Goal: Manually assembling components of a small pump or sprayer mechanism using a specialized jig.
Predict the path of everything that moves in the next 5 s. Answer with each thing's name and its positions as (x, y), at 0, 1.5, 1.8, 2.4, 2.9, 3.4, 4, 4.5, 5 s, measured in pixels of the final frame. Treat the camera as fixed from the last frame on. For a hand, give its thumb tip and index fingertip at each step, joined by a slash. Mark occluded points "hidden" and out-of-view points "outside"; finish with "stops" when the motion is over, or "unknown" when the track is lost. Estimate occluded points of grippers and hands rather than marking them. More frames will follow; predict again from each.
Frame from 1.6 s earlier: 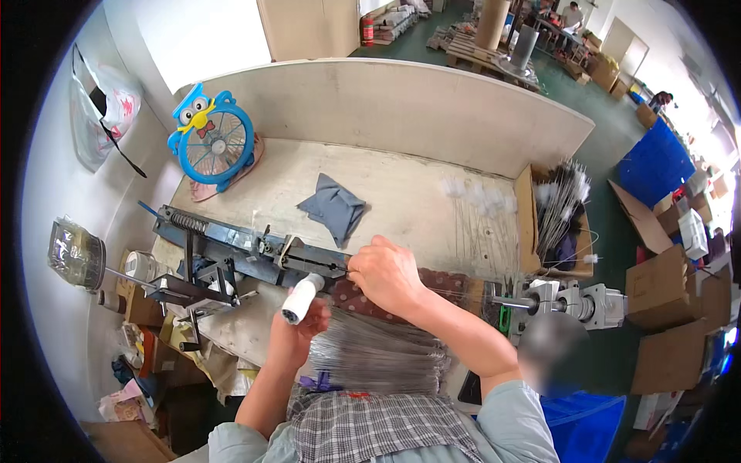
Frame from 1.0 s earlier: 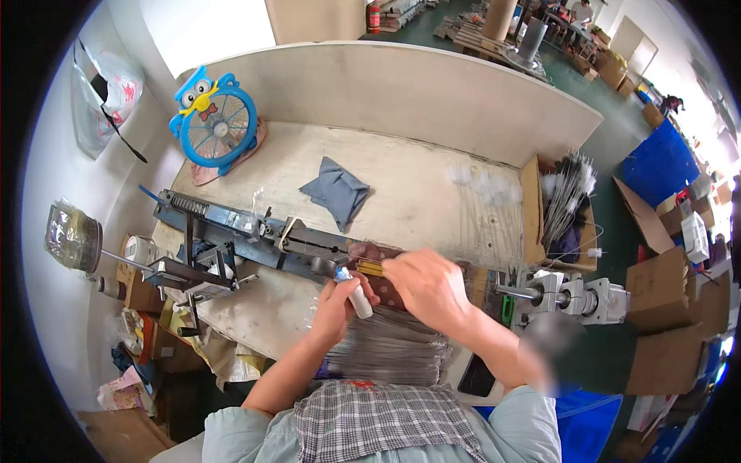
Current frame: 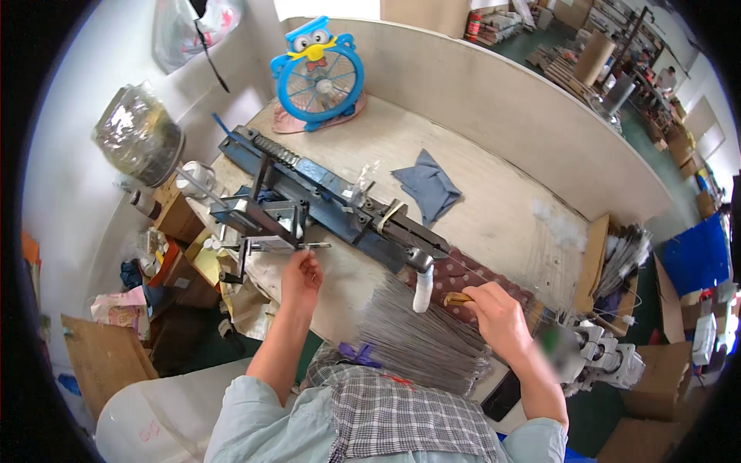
small yellow brass tool: (457, 300) (468, 264) (464, 261) (458, 253) hidden hidden hidden (450, 277) (450, 277)
thin metal wire stem: (463, 266) (463, 266) hidden hidden hidden hidden (543, 319) (508, 295) (508, 295)
black crank handle: (232, 278) (232, 278) (232, 278) (232, 278) (232, 278) (232, 278) (232, 278) (232, 278) (221, 261)
left hand: (306, 251)/(311, 257) (431, 253)/(458, 263) (445, 266)/(452, 264) (449, 267)/(452, 261) (451, 267)/(453, 265) (442, 263)/(450, 263) (413, 256)/(448, 263) (400, 285)/(407, 278) (208, 250)/(220, 253)
right hand: (470, 305)/(469, 292) (465, 273)/(472, 261) (464, 276)/(469, 263) (464, 279)/(466, 264) (468, 279)/(475, 263) (463, 281)/(470, 264) (479, 294)/(485, 284) (486, 335)/(489, 327) (488, 349)/(488, 346)

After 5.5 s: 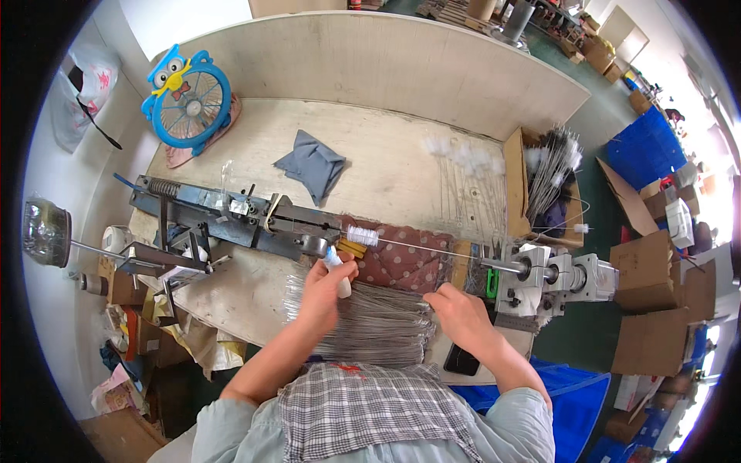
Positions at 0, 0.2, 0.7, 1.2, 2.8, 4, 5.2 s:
white-wrapped lever handle: (338, 273) (334, 267) (269, 253) (269, 253) (341, 269) (332, 268) (332, 268)
small yellow brass tool: (351, 248) (351, 248) (351, 248) (351, 248) (353, 246) (373, 267) (364, 234)
thin metal wire stem: hidden (385, 297) (449, 200) (441, 214) (447, 252) (404, 239) (404, 239)
tuft of white bristles: (362, 236) (362, 236) (376, 249) hidden hidden hidden hidden
left hand: (342, 259)/(347, 257) (326, 235)/(347, 244) (444, 284)/(448, 262) (459, 229)/(464, 221) (343, 264)/(328, 270) (228, 265)/(235, 267) (345, 235)/(360, 244)
right hand: (438, 310)/(431, 301) (443, 311)/(439, 304) (507, 242)/(507, 234) (478, 244)/(477, 238) (349, 233)/(351, 230) (388, 268)/(380, 257) (368, 228)/(368, 224)

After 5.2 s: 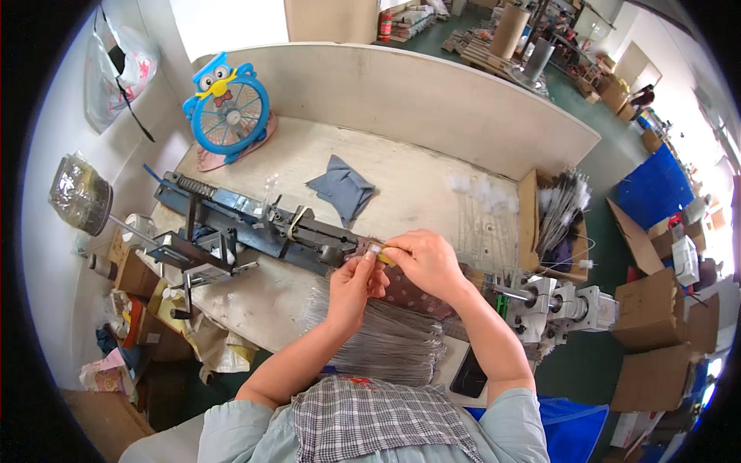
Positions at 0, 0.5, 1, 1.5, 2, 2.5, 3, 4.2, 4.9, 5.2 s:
white-wrapped lever handle: (353, 285) (353, 285) (353, 285) (353, 285) (353, 285) (353, 285) (353, 285) (333, 271) (301, 262) (301, 262)
small yellow brass tool: (386, 257) (390, 260) (376, 246) (373, 244) (373, 253) (373, 262) (374, 270) stops
thin metal wire stem: (477, 281) hidden hidden hidden hidden (483, 284) (454, 269) (454, 269) (453, 272) hidden
thin metal wire stem: hidden hidden hidden hidden hidden hidden hidden (409, 322) (459, 227) (466, 255)
tuft of white bristles: (375, 249) (375, 252) (379, 254) (380, 255) (377, 252) (388, 257) (388, 257) (388, 257) (390, 259) hidden
left hand: (369, 256)/(381, 266) (361, 253)/(375, 251) unknown
right hand: (391, 251)/(391, 248) (385, 261)/(389, 244) (394, 267)/(388, 250) (387, 264)/(389, 245) (392, 265)/(391, 250) (408, 279)/(411, 272) (427, 328)/(427, 319) (466, 334)/(463, 324) (496, 263)/(493, 254) (476, 285)/(478, 282)

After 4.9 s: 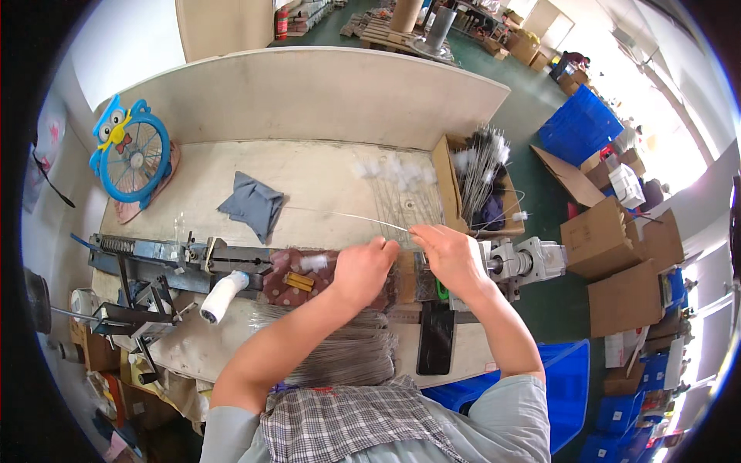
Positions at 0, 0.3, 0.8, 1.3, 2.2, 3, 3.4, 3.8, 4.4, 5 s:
white-wrapped lever handle: (221, 297) (221, 297) (221, 297) (290, 301) (277, 302) (277, 302) (277, 302) hidden hidden hidden
small yellow brass tool: (299, 281) (299, 281) (299, 281) (299, 281) (309, 291) (349, 266) (343, 268) (327, 268) (299, 269) hidden
thin metal wire stem: (365, 219) (379, 247) (367, 267) (358, 273) (326, 277) (326, 277) (326, 277) hidden hidden hidden
tuft of white bristles: hidden hidden hidden hidden hidden (330, 262) (321, 259) (288, 259) stops
left hand: (389, 257)/(386, 254) (383, 268)/(387, 242) (245, 315)/(255, 313) (292, 292)/(282, 308) (177, 320)/(188, 321) (328, 272)/(333, 272) (321, 268)/(325, 270) (288, 270)/(294, 272) (267, 270)/(287, 264) (292, 271)/(290, 269)
right hand: (420, 241)/(415, 233) (405, 268)/(407, 263) (284, 268)/(285, 268) (289, 266)/(291, 261) (312, 289)/(311, 279) (361, 261)/(356, 254) (356, 267)/(350, 258) (301, 256)/(307, 254) (293, 279)/(295, 256) (312, 275)/(305, 261)

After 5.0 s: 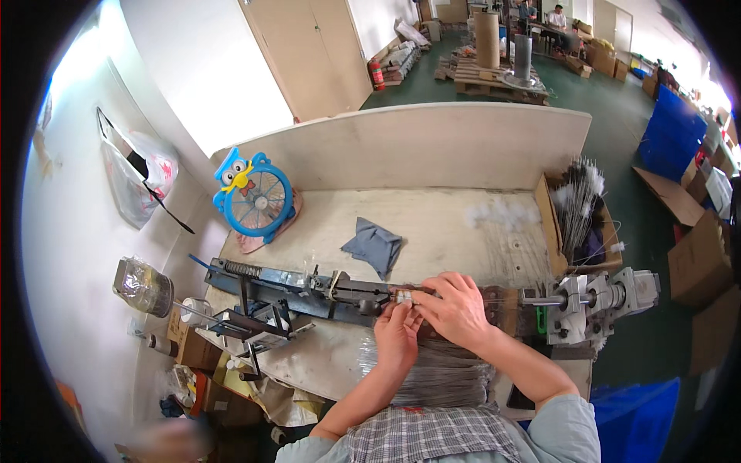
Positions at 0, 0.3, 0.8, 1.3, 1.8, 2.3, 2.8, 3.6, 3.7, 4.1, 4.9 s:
left hand: (405, 305)/(404, 303) (399, 305)/(402, 300) (383, 303)/(400, 303) (404, 304)/(404, 300) (404, 305)/(405, 302) (406, 303)/(406, 298) (406, 303)/(405, 301) (374, 305)/(405, 298) (376, 306)/(410, 298) (337, 336)/(345, 330) (346, 339)/(355, 333)
right hand: (422, 307)/(417, 295) (412, 310)/(404, 296) (405, 304)/(403, 288) (420, 308)/(414, 296) (424, 306)/(419, 296) (419, 305)/(415, 295) (420, 306)/(415, 294) (442, 313)/(438, 305) (446, 315)/(443, 306) (469, 344)/(465, 333) (497, 350)/(491, 348)

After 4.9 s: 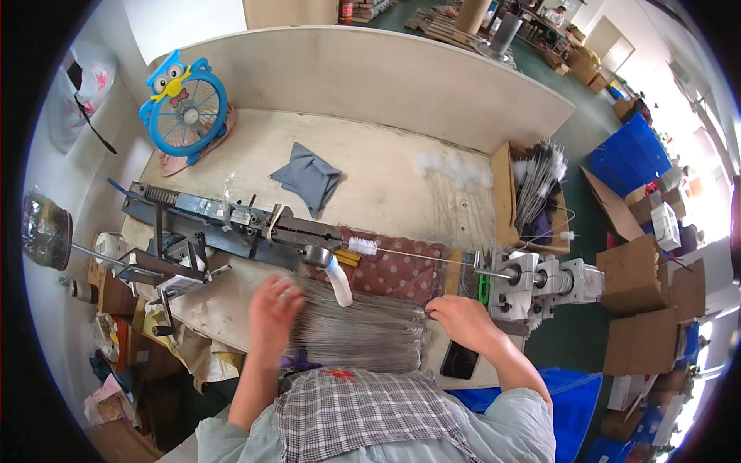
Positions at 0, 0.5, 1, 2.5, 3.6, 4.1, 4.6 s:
white-wrapped lever handle: (339, 282) (276, 275) (267, 268) (334, 278) (320, 282) stops
small yellow brass tool: (346, 257) (346, 257) (346, 257) (341, 260) (349, 284) (394, 254) (410, 261)
thin metal wire stem: (417, 257) (417, 257) (448, 215) hidden hidden hidden hidden
thin metal wire stem: hidden (379, 316) (449, 184) (437, 264) (363, 250) stops
tuft of white bristles: (362, 245) (362, 245) (451, 161) hidden hidden hidden hidden
tuft of white bristles: hidden hidden hidden hidden hidden (378, 253) (392, 247)
left hand: (268, 285)/(277, 278) (270, 249)/(298, 269) (452, 272)/(450, 269) (338, 275)/(326, 289) (210, 281)/(217, 282) (376, 259)/(385, 262) (391, 258)/(398, 258)
right hand: (436, 314)/(429, 311) (442, 317)/(437, 308) (485, 249)/(479, 239) (341, 246)/(344, 242) (363, 284)/(364, 274) (405, 258)/(403, 246) (415, 264)/(411, 252)

